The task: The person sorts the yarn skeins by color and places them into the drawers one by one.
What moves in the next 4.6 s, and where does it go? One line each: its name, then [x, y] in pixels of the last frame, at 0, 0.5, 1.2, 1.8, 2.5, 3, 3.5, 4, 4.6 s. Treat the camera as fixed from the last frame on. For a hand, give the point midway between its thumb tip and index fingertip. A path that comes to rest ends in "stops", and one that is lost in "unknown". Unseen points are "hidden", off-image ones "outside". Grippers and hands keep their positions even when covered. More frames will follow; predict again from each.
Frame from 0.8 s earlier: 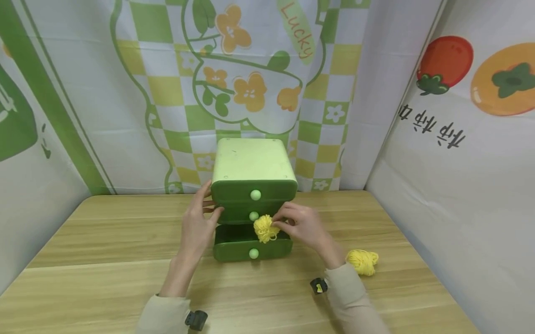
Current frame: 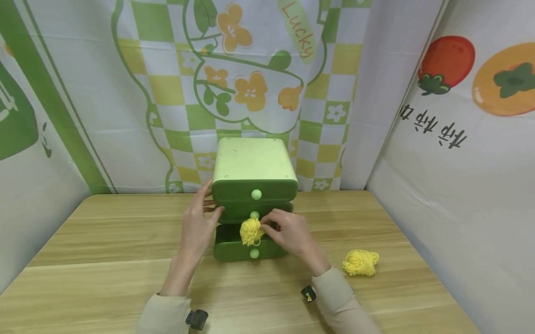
small yellow yarn skein: [251, 232] [250, 232] [249, 233] [239, 235] stops
right hand: [254, 225] [255, 226] [250, 228] [255, 229] [277, 220] [302, 217] [325, 222] [341, 234] [346, 248]

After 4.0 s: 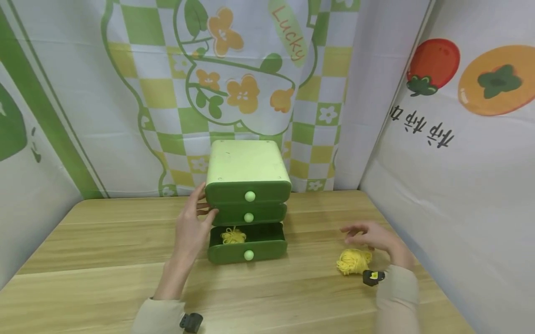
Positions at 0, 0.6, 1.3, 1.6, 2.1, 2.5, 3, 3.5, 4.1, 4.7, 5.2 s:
larger yellow yarn skein: [354, 262] [355, 263] [352, 257] [349, 250] [344, 245] [334, 239] [315, 233] [296, 226] [277, 228] [264, 231] [262, 234]
right hand: [334, 234] [339, 247] [344, 248] [341, 241] [336, 237] [326, 234] [309, 229] [292, 225] [275, 225] [263, 228] [259, 230]

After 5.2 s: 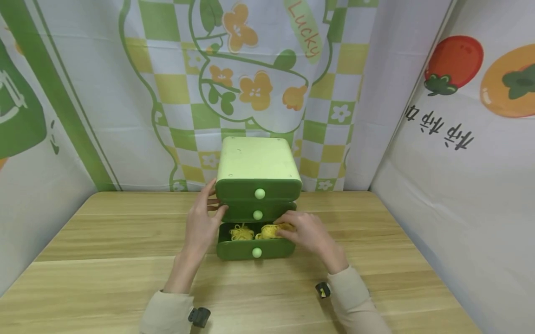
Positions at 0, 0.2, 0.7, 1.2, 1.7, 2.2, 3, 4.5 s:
green drawer with round knob: [257, 247] [257, 247] [257, 247] [257, 247] [256, 248] [257, 242] [256, 238] [257, 231]
right hand: [268, 228] [269, 227] [268, 227] [256, 244] [250, 256] [250, 246] [250, 239] [253, 236]

